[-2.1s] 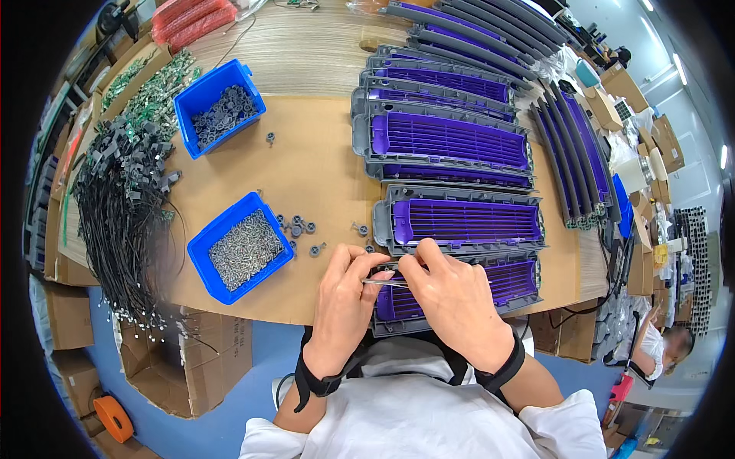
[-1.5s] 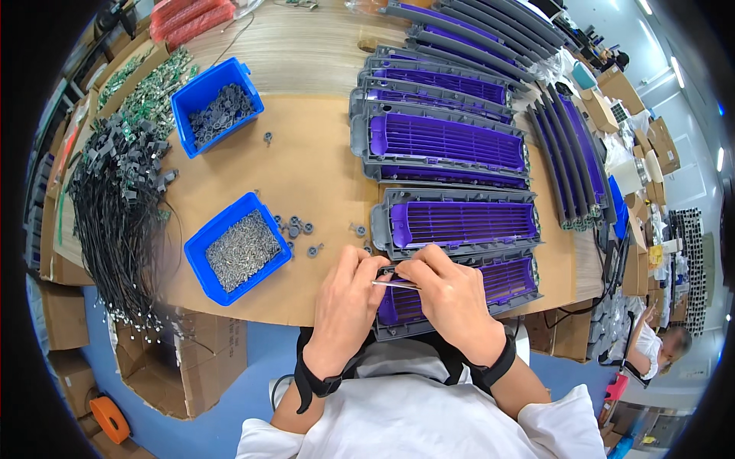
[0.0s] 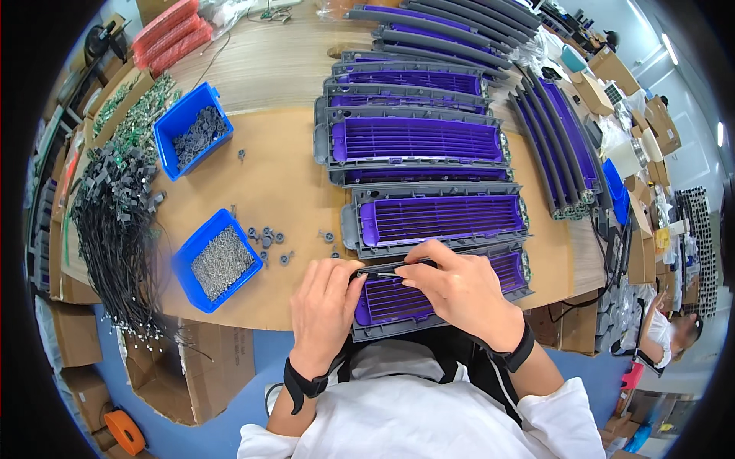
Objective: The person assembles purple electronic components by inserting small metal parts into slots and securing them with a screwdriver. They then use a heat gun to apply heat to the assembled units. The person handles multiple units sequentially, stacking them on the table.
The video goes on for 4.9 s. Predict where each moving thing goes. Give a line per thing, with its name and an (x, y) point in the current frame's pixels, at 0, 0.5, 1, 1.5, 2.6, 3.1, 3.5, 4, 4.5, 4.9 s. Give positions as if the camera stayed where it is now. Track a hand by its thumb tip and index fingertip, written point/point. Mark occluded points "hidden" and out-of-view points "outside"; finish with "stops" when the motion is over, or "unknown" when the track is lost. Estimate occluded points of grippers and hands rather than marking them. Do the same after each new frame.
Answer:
metal tweezers: (390, 275) (494, 309) (490, 247) (480, 174) (404, 270) (380, 262) (374, 252) (367, 259) (385, 259) (406, 239)
purple and gray grille panel: (439, 289) (457, 290) (593, 127) (586, 128) stops
purple and gray grille panel: (438, 218) (438, 218) (443, 214) (433, 245) (442, 266) (450, 263) (442, 267) stops
left hand: (360, 278)/(355, 267) (339, 276)/(324, 251) (379, 270)/(389, 238) (379, 292)/(383, 277) (340, 284)/(350, 266) (367, 276)/(372, 255) (363, 260)/(362, 235) (365, 263)/(364, 245) (363, 259)/(362, 247) (367, 255)/(365, 246)
right hand: (416, 282)/(409, 273) (504, 314)/(504, 307) (606, 167)/(613, 167) (502, 184)/(497, 170) (415, 270)/(401, 254) (405, 258)/(399, 254) (402, 246)/(389, 241) (394, 253)/(379, 246) (420, 254)/(400, 251) (429, 247)/(424, 237)

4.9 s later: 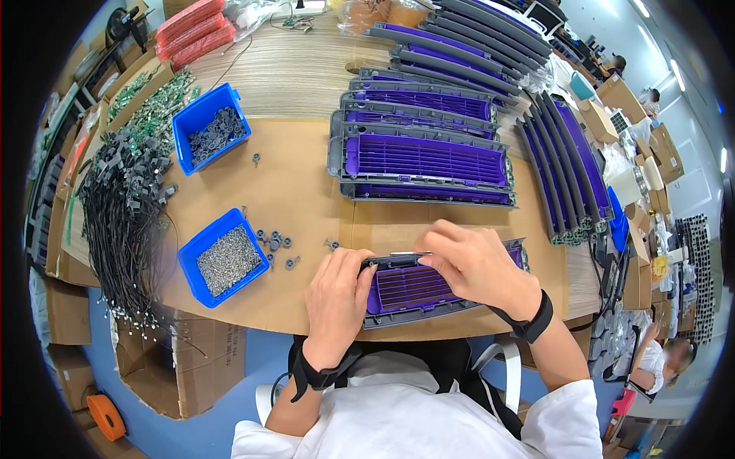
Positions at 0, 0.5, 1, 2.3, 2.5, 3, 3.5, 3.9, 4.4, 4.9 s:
metal tweezers: (409, 254) (401, 263) (427, 251) (559, 175) (541, 163) (435, 205) (445, 193) (457, 318) (371, 274) (363, 268)
purple and gray grille panel: (443, 282) (446, 282) (447, 283) (565, 193) (531, 192) stops
purple and gray grille panel: (423, 160) (423, 160) (423, 160) (423, 160) (423, 160) (422, 160) (421, 167) (434, 284) (441, 285) (434, 285)
left hand: (369, 266)/(369, 257) (368, 269)/(368, 259) (370, 265)/(367, 249) (333, 277)/(326, 260) (337, 276)/(326, 254) (336, 270)/(334, 248) (329, 261)/(330, 252) (327, 268)/(331, 258) (361, 274)/(350, 254) (356, 271)/(361, 253)
right hand: (430, 263)/(426, 252) (432, 271)/(426, 264) (437, 264)/(440, 246) (559, 185)/(572, 186) (542, 174)/(553, 173) (447, 212)/(450, 196) (467, 201)/(459, 191) (471, 315)/(465, 302) (395, 271)/(400, 267) (386, 265)/(382, 259)

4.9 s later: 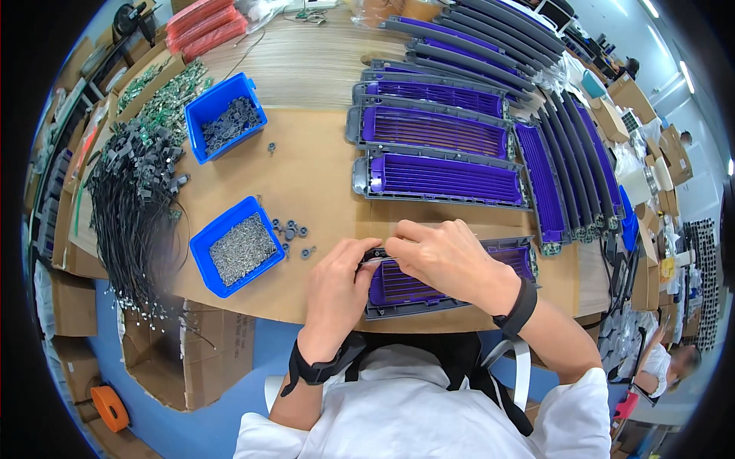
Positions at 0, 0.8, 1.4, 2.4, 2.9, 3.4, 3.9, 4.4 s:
metal tweezers: (379, 259) (408, 253) (395, 262) (564, 165) (449, 196) (455, 287) (369, 271) (371, 265)
purple and gray grille panel: (450, 278) (451, 278) (452, 283) (547, 195) (547, 180) stops
purple and gray grille panel: (441, 179) (441, 179) (441, 179) (441, 179) (437, 179) (444, 275) stops
left hand: (371, 263)/(376, 245) (374, 260)/(374, 248) (372, 262)/(374, 248) (323, 260)/(317, 238) (338, 268)/(330, 254) (360, 266)/(357, 255) (367, 275)/(363, 263) (356, 273)/(361, 250)
right hand: (402, 256)/(398, 250) (435, 260)/(429, 250) (432, 269)/(423, 260) (560, 181)/(570, 172) (455, 206)/(459, 195) (468, 295)/(464, 279) (393, 268)/(394, 262) (394, 260)/(395, 250)

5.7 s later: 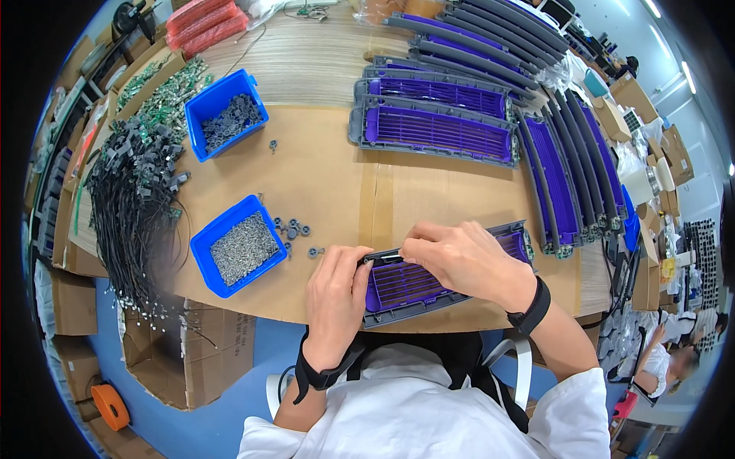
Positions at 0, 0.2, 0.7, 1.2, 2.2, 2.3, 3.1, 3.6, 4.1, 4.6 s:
metal tweezers: (393, 256) (387, 263) (459, 236) (522, 211) (446, 137) (446, 143) (484, 249) (436, 273) (394, 266) (385, 260)
purple and gray grille panel: (446, 275) (443, 279) (434, 267) (509, 231) (565, 181) stops
purple and gray grille panel: (435, 131) (435, 131) (435, 131) (435, 131) (416, 153) (414, 158) (439, 277) (446, 277) (451, 285) (446, 286)
purple and gray grille panel: (434, 94) (434, 94) (434, 94) (434, 94) (426, 113) (424, 117) (441, 159) stops
blue bin of screws: (239, 246) (239, 246) (239, 246) (239, 246) (239, 246) (239, 246) (239, 246) (218, 240) stops
left hand: (364, 266)/(366, 252) (361, 268)/(363, 255) (347, 257)/(345, 242) (323, 253)/(321, 239) (350, 265)/(351, 251) (351, 265)/(352, 252) (292, 265)/(291, 251) (310, 262)/(306, 246) (356, 270)/(350, 260) (375, 262)/(365, 241)
right hand: (428, 259)/(419, 254) (426, 263)/(414, 259) (434, 259)/(440, 234) (521, 234)/(533, 225) (451, 161)/(460, 141) (449, 166)/(458, 146) (495, 264)/(488, 232) (446, 282)/(439, 244) (407, 279)/(403, 258) (410, 262)/(410, 254)

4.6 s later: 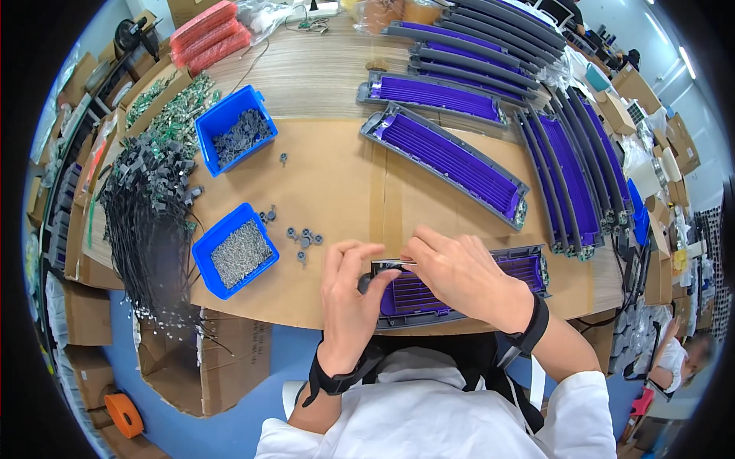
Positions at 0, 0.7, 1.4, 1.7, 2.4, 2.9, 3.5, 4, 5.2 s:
metal tweezers: (397, 264) (394, 265) (398, 271) (414, 280) (421, 264) (418, 269) (491, 270) (595, 166) (477, 292)
purple and gray grille panel: (457, 287) (457, 288) (460, 288) (460, 288) (464, 287) (465, 286) (469, 294) (583, 178) (581, 174)
purple and gray grille panel: (449, 163) (449, 163) (449, 163) (449, 163) (449, 163) (449, 163) (449, 163) (449, 163) (453, 257)
left hand: (387, 267)/(377, 247) (389, 273)/(387, 262) (389, 275)/(389, 265) (389, 277)/(387, 268) (389, 272)/(387, 265) (388, 273)/(386, 265) (374, 265)/(360, 241) (311, 267)/(302, 239) (356, 276)/(355, 262)
right hand: (422, 265)/(421, 258) (421, 266)/(422, 260) (426, 272)/(422, 265) (437, 276)/(421, 272) (455, 270)/(446, 264) (455, 278)/(439, 272) (493, 281)/(500, 263) (593, 176)/(602, 170) (482, 300)/(476, 284)

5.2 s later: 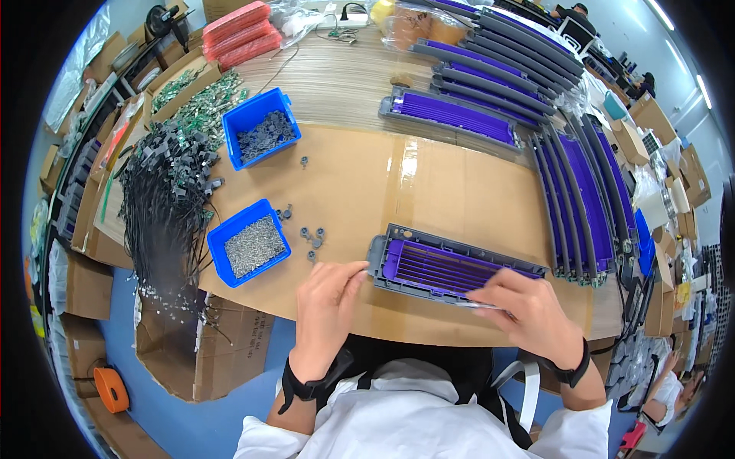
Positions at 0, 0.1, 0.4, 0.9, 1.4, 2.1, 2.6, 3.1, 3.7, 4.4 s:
metal tweezers: (477, 305) (450, 283) (414, 265) (416, 246) (401, 261) (434, 253) (419, 264) (457, 253) (599, 190) hidden
purple and gray grille panel: (457, 270) (459, 266) (463, 268) (464, 280) (462, 282) (464, 280) (466, 282) (465, 287) (568, 203) (599, 198)
left hand: (362, 279)/(363, 266) (385, 288)/(390, 275) (399, 295)/(406, 286) (387, 279)/(381, 254) (394, 270)/(392, 257) (396, 270)/(393, 261) (396, 271)/(393, 262) (393, 268)/(390, 257) (353, 255)/(351, 236) (377, 264)/(375, 249)
right hand: (481, 314)/(476, 297) (453, 297)/(448, 277) (419, 279)/(414, 271) (424, 247)/(422, 244) (420, 259)/(412, 256) (434, 258)/(430, 252) (450, 263)/(448, 262) (462, 264)/(464, 251) (589, 214)/(600, 206) (498, 150)/(499, 146)

